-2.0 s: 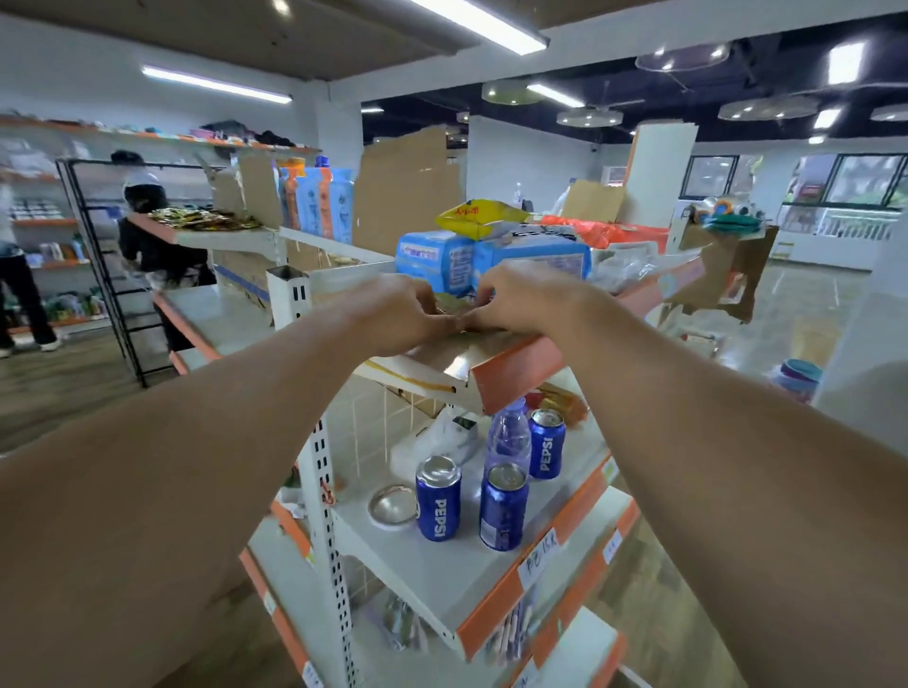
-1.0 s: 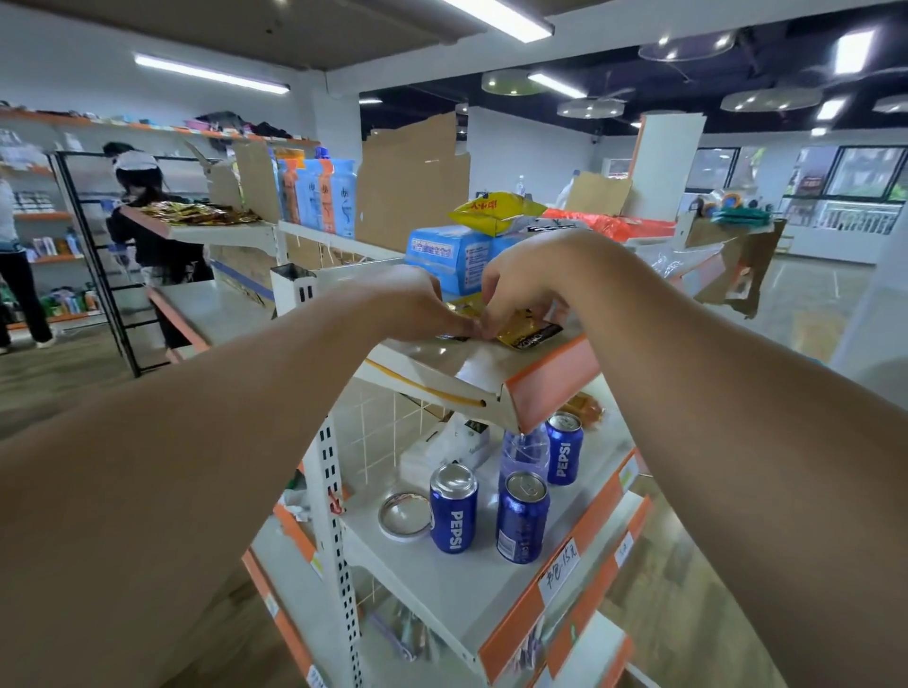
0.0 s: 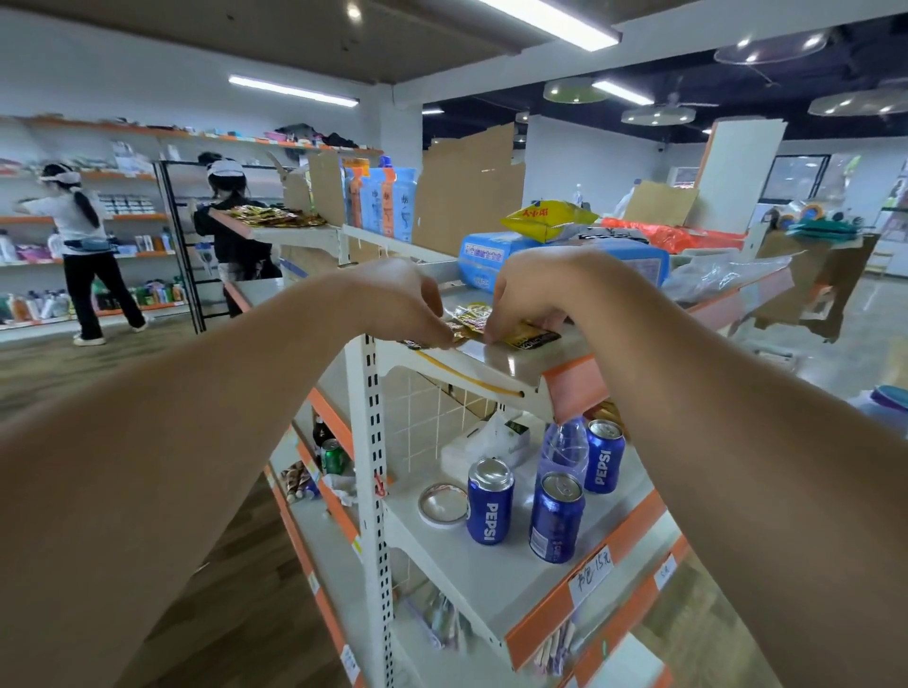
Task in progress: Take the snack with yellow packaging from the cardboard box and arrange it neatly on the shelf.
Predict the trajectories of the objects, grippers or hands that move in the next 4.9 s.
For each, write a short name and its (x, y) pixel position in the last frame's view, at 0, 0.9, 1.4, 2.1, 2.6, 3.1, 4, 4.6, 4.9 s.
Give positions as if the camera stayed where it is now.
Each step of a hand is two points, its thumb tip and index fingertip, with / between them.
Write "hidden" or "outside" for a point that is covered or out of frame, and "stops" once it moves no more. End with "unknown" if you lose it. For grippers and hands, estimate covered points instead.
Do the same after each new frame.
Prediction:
yellow snack packet: (443, 335) (130, 302) (76, 342) (225, 309) (283, 312) (344, 329) (419, 391) stops
yellow snack packet: (511, 332) (212, 280) (174, 328) (281, 324) (322, 325) (367, 341) (440, 398) (437, 402) (438, 406)
left hand: (453, 337)/(443, 314) (139, 331)/(133, 300) (74, 364)/(77, 343) (225, 321)/(226, 314) (281, 319)/(285, 311) (339, 336)/(349, 329) (412, 397)/(418, 396) (412, 393)/(423, 393) (413, 395)/(429, 393)
right hand: (477, 337)/(504, 319) (205, 304)/(223, 282) (166, 348)/(185, 340) (279, 335)/(290, 343) (318, 332)/(327, 339) (361, 345)/(366, 353) (431, 400)/(439, 410) (426, 400)/(440, 409) (428, 402)/(447, 409)

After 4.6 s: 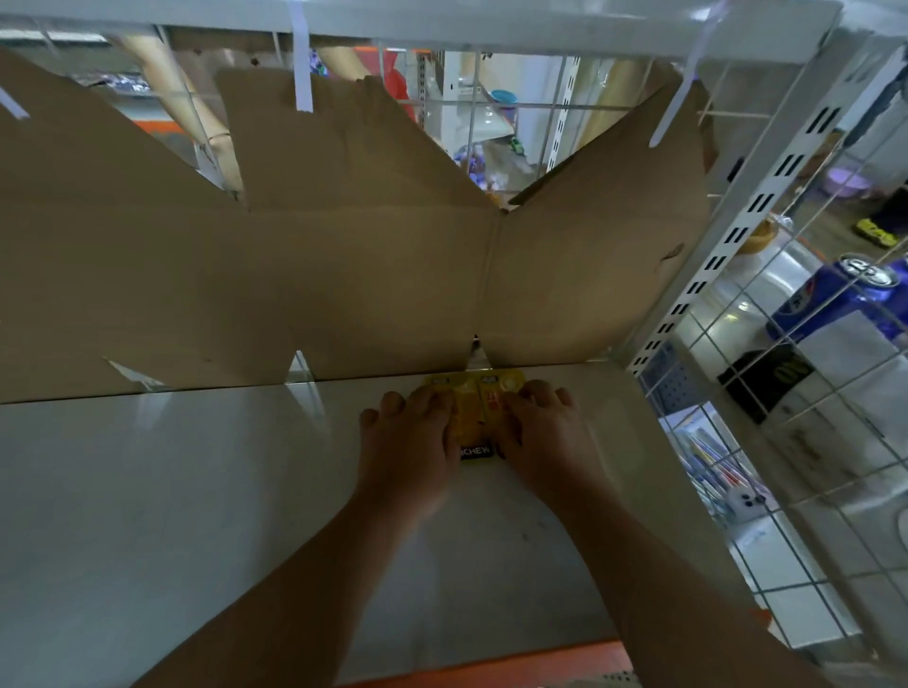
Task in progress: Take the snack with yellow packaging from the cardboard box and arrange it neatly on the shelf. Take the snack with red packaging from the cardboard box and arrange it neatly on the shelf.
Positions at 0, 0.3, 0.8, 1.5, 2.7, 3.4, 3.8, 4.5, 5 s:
left hand: (449, 428)/(444, 406) (456, 430)/(446, 397) (449, 427)/(443, 392) (443, 428)/(422, 387) unknown
right hand: (501, 417)/(507, 406) (493, 415)/(504, 393) stops

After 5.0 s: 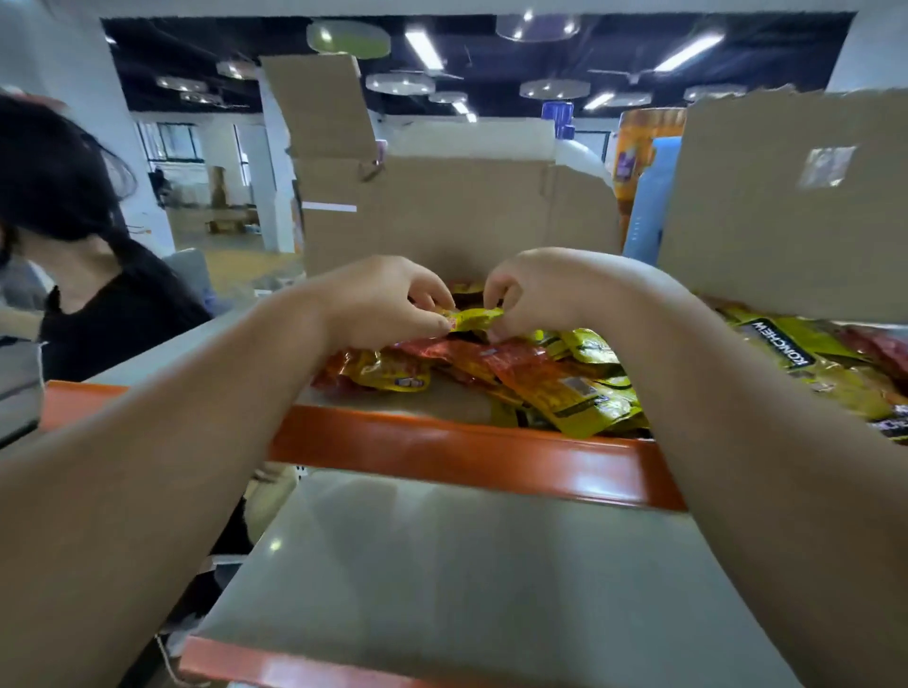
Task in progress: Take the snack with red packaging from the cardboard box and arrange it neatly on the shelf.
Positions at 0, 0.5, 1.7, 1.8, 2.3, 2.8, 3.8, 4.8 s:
red snack packet: hidden hidden (461, 355) (450, 353) (446, 326) (489, 267) outside outside
yellow snack packet: hidden hidden (488, 321) (490, 321) (496, 288) (572, 233) outside outside
left hand: (451, 321)/(457, 311) (477, 341)/(468, 301) (484, 323)/(468, 326) (489, 339)/(466, 342) (460, 340)/(440, 315) (481, 302)/(488, 271) outside outside
right hand: (482, 341)/(486, 313) (501, 294)/(490, 295) (496, 342)/(503, 318) (495, 339)/(508, 316) (495, 307)/(521, 284) (564, 262)/(592, 247) outside outside

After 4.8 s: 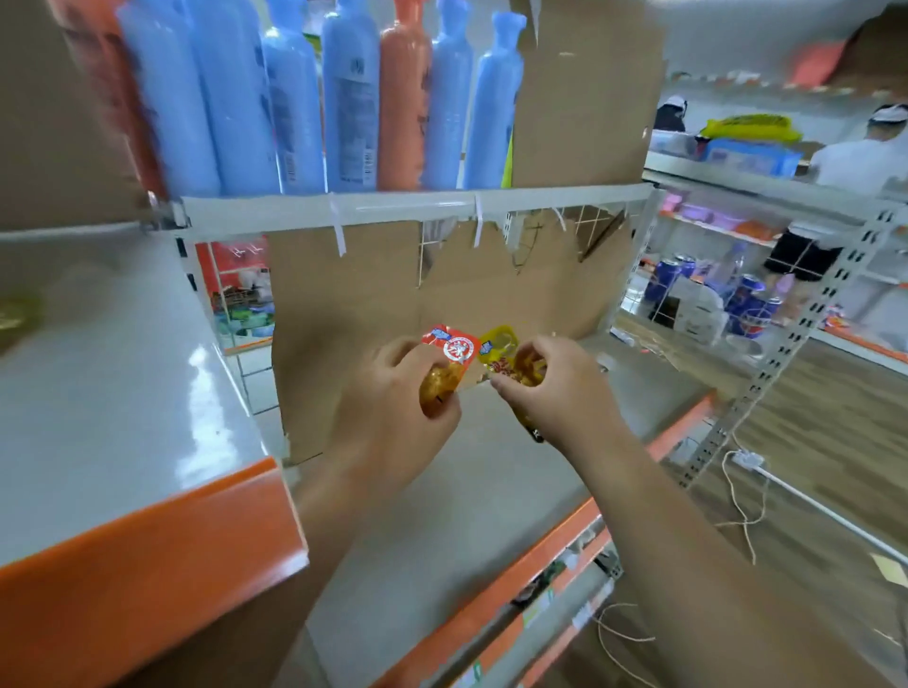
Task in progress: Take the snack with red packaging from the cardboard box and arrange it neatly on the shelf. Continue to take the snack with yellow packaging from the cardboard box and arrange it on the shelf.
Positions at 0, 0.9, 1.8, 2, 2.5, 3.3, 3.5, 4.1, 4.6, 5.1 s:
red snack packet: (445, 369) (348, 462) (307, 484) (303, 486) (300, 494) stops
yellow snack packet: (514, 366) (398, 430) (389, 450) (391, 451) (407, 440) (579, 360) (599, 352) (592, 345) stops
left hand: (443, 400)/(440, 369) (369, 475)/(348, 466) (331, 491)/(303, 480) (329, 497)/(301, 485) (379, 473)/(353, 459) (575, 380)/(553, 371) (588, 375)/(567, 364) (585, 378)/(567, 370) stops
right hand: (495, 375)/(518, 370) (390, 440)/(398, 426) (387, 467)/(385, 442) (388, 464)/(386, 443) (406, 458)/(404, 433) (574, 372)/(575, 354) (593, 354)/(591, 344) (589, 356)/(591, 348) (576, 362)/(568, 359) (596, 350)/(588, 353)

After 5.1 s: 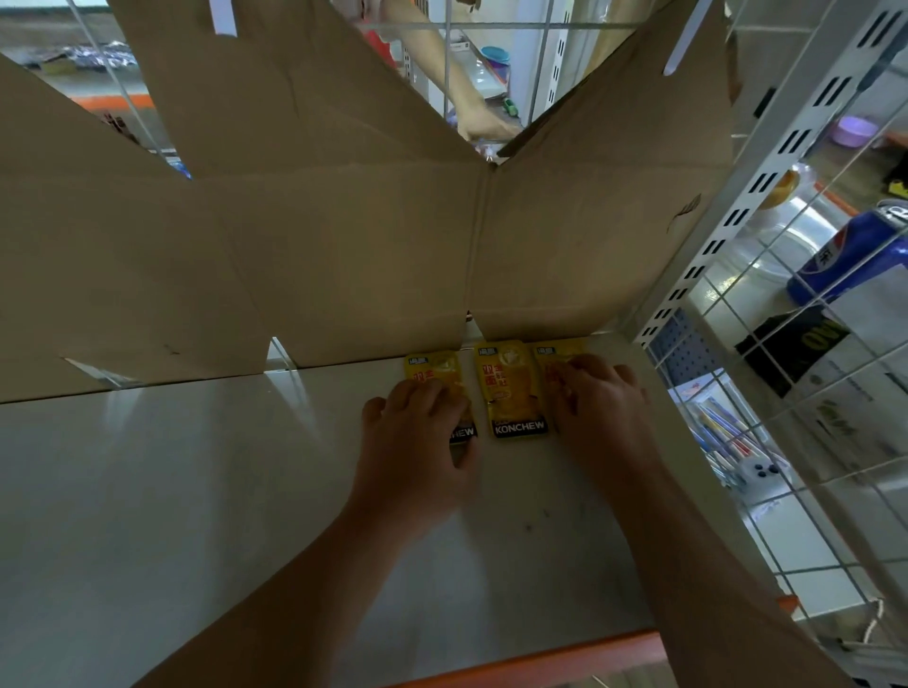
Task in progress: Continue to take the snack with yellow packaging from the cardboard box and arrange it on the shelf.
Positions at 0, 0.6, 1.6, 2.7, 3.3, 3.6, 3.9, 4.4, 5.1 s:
left hand: (470, 439)/(460, 413) (471, 443)/(460, 410) outside unknown
right hand: (558, 382)/(557, 377) (565, 387)/(560, 369) outside unknown

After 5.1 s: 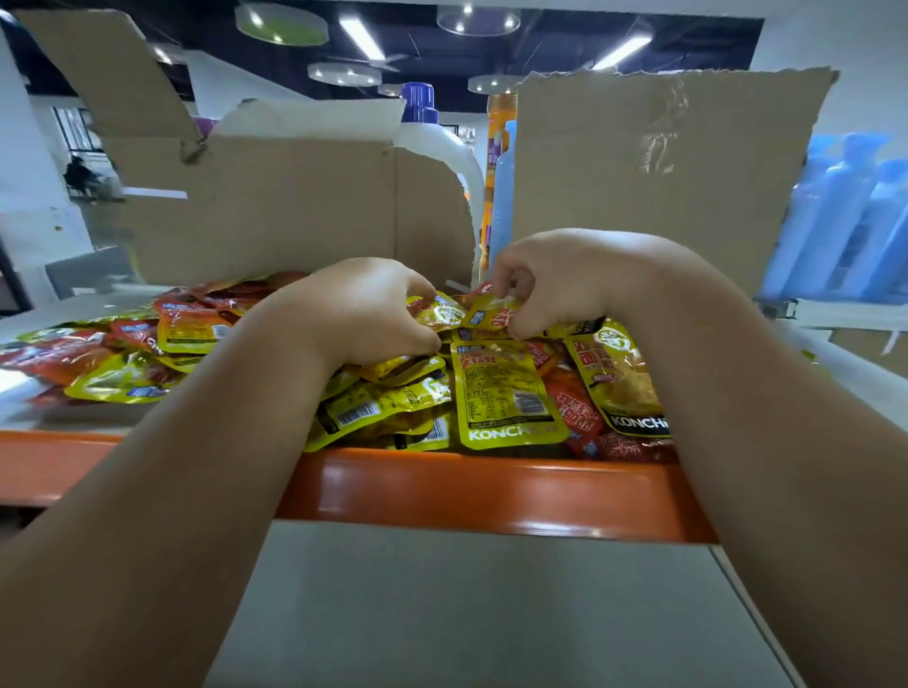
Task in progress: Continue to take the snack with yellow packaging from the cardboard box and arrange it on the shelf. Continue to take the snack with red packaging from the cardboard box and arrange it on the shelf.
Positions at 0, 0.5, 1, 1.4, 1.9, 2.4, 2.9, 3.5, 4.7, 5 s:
yellow snack packet: (518, 315) (500, 263) (776, 232) outside outside outside outside outside outside outside
yellow snack packet: (433, 312) (435, 277) (661, 215) outside outside outside outside outside outside outside
left hand: (432, 334)/(440, 286) (439, 285)/(437, 247) (684, 256)/(662, 186) outside outside outside outside outside outside outside
right hand: (507, 335)/(495, 300) (493, 272)/(508, 249) (762, 268)/(753, 222) outside outside outside outside outside outside outside

